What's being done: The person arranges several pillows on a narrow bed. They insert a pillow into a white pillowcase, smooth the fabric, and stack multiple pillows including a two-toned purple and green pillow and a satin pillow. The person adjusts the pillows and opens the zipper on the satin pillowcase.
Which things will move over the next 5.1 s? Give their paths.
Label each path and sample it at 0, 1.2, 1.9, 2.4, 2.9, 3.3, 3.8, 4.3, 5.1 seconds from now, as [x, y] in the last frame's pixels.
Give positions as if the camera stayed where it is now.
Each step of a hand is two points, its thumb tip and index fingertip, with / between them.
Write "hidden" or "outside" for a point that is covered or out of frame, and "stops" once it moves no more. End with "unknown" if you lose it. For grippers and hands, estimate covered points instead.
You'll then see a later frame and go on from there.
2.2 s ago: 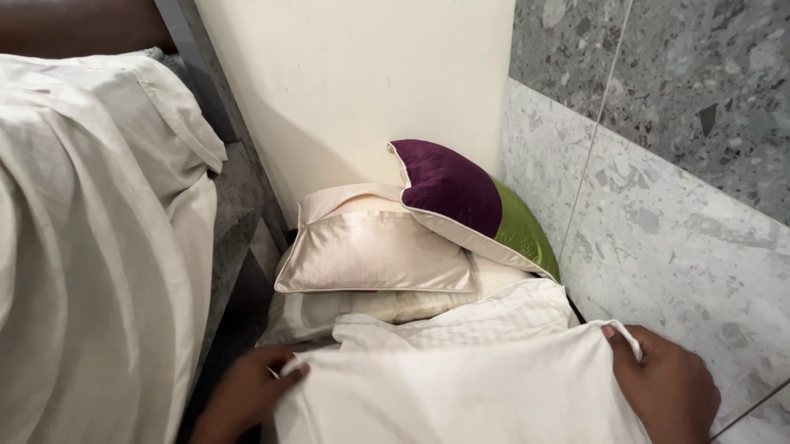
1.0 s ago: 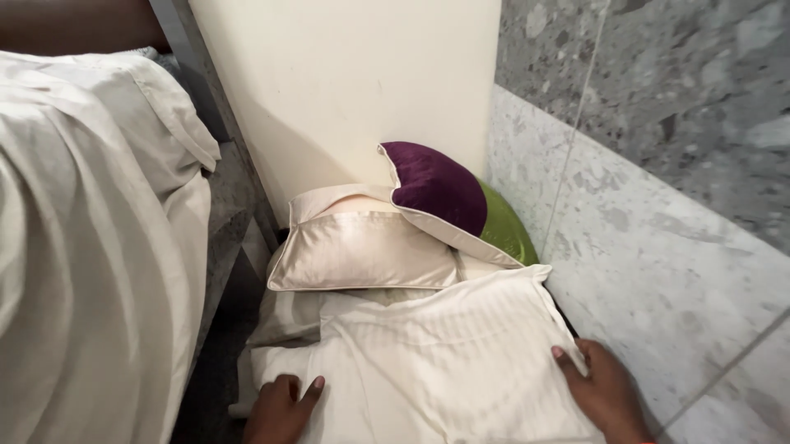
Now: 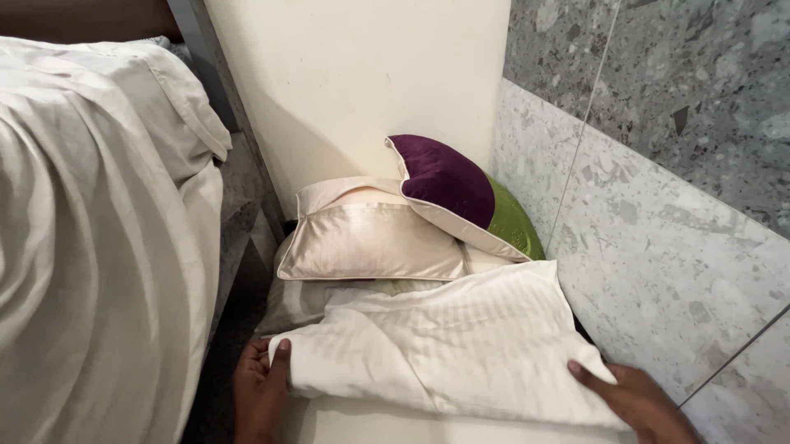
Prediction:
white striped pillowcase: [444, 352] [453, 324] [413, 269] [403, 279] [429, 245] [439, 272] [412, 272] [420, 249] [424, 222]
left hand: [283, 343]/[282, 343] [277, 320]/[273, 313] [224, 178]/[206, 165] [213, 169]/[201, 159] [208, 144]/[200, 119] [213, 193]/[217, 180] [187, 141]/[159, 130] [210, 169]/[192, 141] [241, 141]/[246, 126]
right hand: [581, 369]/[599, 367] [608, 286]/[588, 293] [590, 187]/[589, 149] [560, 233]/[545, 190] [608, 131]/[606, 111] [609, 126]/[605, 117] [589, 152]/[584, 102] [607, 124]/[608, 98] [606, 112]/[604, 101]

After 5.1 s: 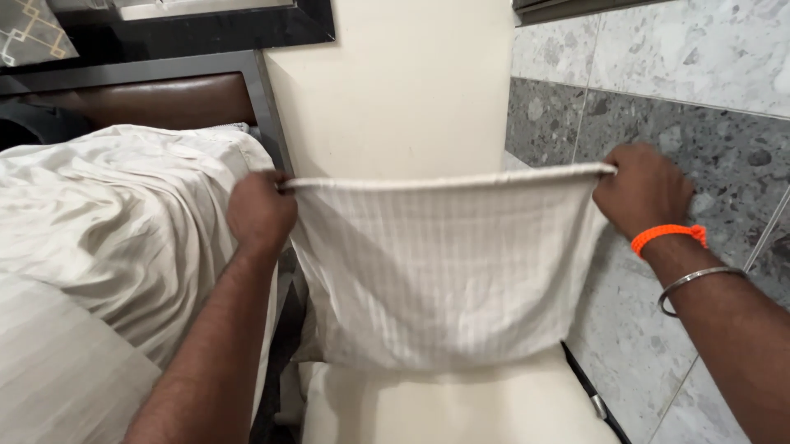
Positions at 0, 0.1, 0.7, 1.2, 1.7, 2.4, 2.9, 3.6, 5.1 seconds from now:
white striped pillowcase: [444, 271] [445, 249] [455, 350] [460, 408] [458, 398] [467, 408] [460, 401] [464, 411] [451, 401]

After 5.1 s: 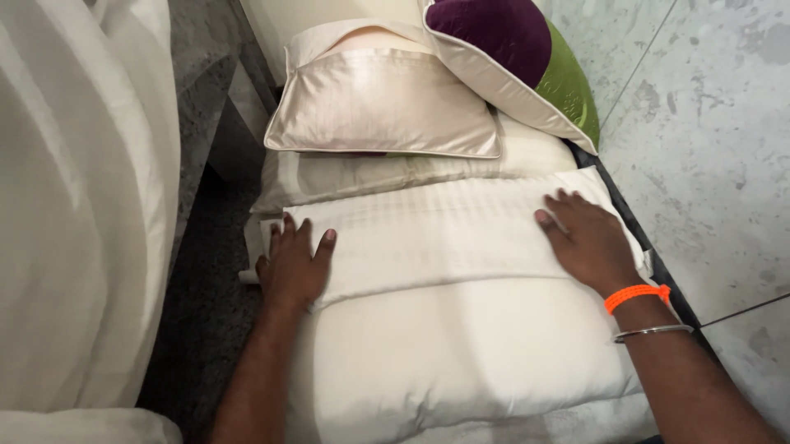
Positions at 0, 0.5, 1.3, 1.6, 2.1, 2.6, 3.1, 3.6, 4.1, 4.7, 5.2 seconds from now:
white striped pillowcase: [451, 237] [453, 237] [460, 270] [459, 275] [490, 282] [460, 278] [400, 284] [385, 289] [384, 290] [397, 288] [432, 289]
left hand: [333, 234]/[305, 218] [333, 253]/[281, 246] [327, 283]/[294, 267] [325, 276]/[290, 263] [339, 283]/[306, 257] [323, 266]/[308, 250] [314, 260]/[309, 254] [333, 264]/[303, 255] [396, 282]/[368, 246] [346, 268]/[289, 257] [378, 272]/[341, 257]
right hand: [538, 221]/[545, 201] [572, 225]/[610, 215] [609, 266]/[625, 263] [603, 266]/[619, 262] [646, 274]/[650, 242] [589, 238]/[603, 190] [342, 296]/[342, 231] [349, 292]/[355, 262] [378, 309]/[381, 263] [447, 276]/[477, 257] [481, 259]/[493, 228]

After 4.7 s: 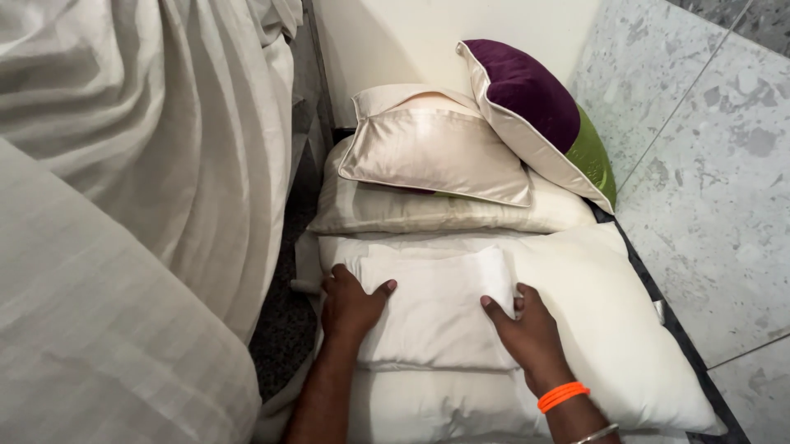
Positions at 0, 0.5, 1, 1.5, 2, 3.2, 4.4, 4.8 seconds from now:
white striped pillowcase: [437, 308] [471, 311] [439, 307] [432, 316] [458, 304] [478, 319] [499, 320] [480, 316]
left hand: [394, 286]/[342, 272] [423, 292]/[387, 276] [410, 289]/[393, 279] [422, 288]/[389, 282] [430, 269]/[416, 265] [460, 300]/[433, 267] [490, 304]/[462, 295] [465, 299]/[440, 278]
right hand: [485, 301]/[509, 288] [519, 286]/[529, 262] [420, 316]/[420, 291] [413, 348]/[421, 305] [470, 298]/[488, 273] [485, 306]/[515, 282] [511, 324]/[533, 288] [495, 336]/[516, 280]

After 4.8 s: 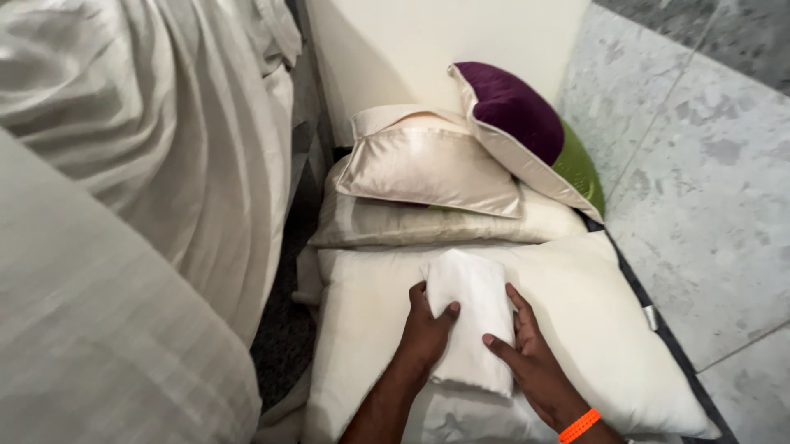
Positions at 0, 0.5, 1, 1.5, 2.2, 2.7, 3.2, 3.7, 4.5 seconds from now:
white striped pillowcase: [469, 321] [367, 318] [268, 332] [270, 339] [276, 369] [268, 356] stops
plain white pillow: [525, 339] [525, 339] [525, 339] [525, 339] [525, 339] [525, 339] [525, 339] [525, 339] [475, 313]
left hand: [455, 305]/[432, 286] [356, 301]/[343, 282] [261, 316]/[221, 300] [268, 319]/[235, 304] [275, 301]/[248, 294] [373, 285]/[343, 260] [378, 302]/[339, 281] [377, 301]/[340, 281] [357, 287]/[308, 292]
right hand: [483, 339]/[503, 286] [389, 324]/[401, 278] [278, 340]/[288, 299] [285, 360]/[297, 315] [291, 412]/[276, 385] [510, 299]/[523, 270] [528, 304]/[551, 278] [528, 304]/[550, 279] [563, 284]/[601, 281]

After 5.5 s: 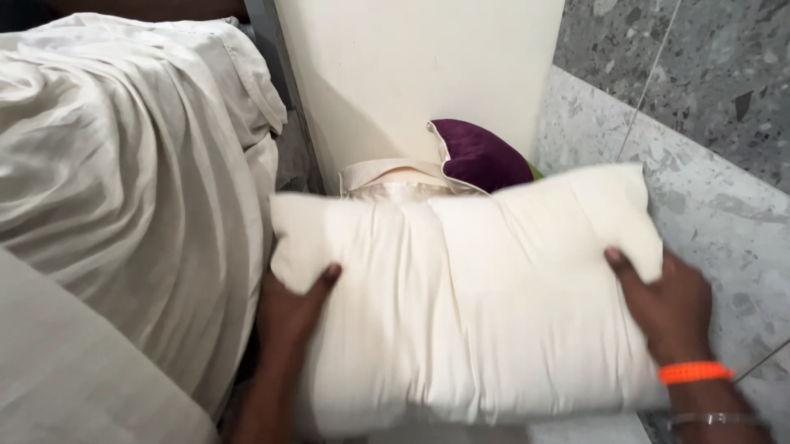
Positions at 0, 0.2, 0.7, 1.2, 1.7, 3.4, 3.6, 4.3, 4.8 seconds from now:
plain white pillow: [469, 302] [467, 222] [438, 118] [430, 161] [443, 163] [425, 187] [417, 175] [418, 176] [415, 180]
purple and green pillow: [486, 160] [486, 160] [486, 160] [486, 160] [486, 160] hidden hidden [440, 391] [440, 391]
left hand: [338, 270]/[287, 253] [325, 180]/[270, 163] [323, 70]/[262, 71] [492, 184]/[465, 122] [484, 194]/[488, 126] [464, 208]/[485, 163] [470, 218]/[487, 170] [388, 233]/[388, 166] [391, 226]/[388, 166]
right hand: [608, 255]/[628, 252] [617, 164]/[637, 167] [570, 69]/[597, 81] [562, 101]/[580, 129] [544, 230]/[528, 242] unknown

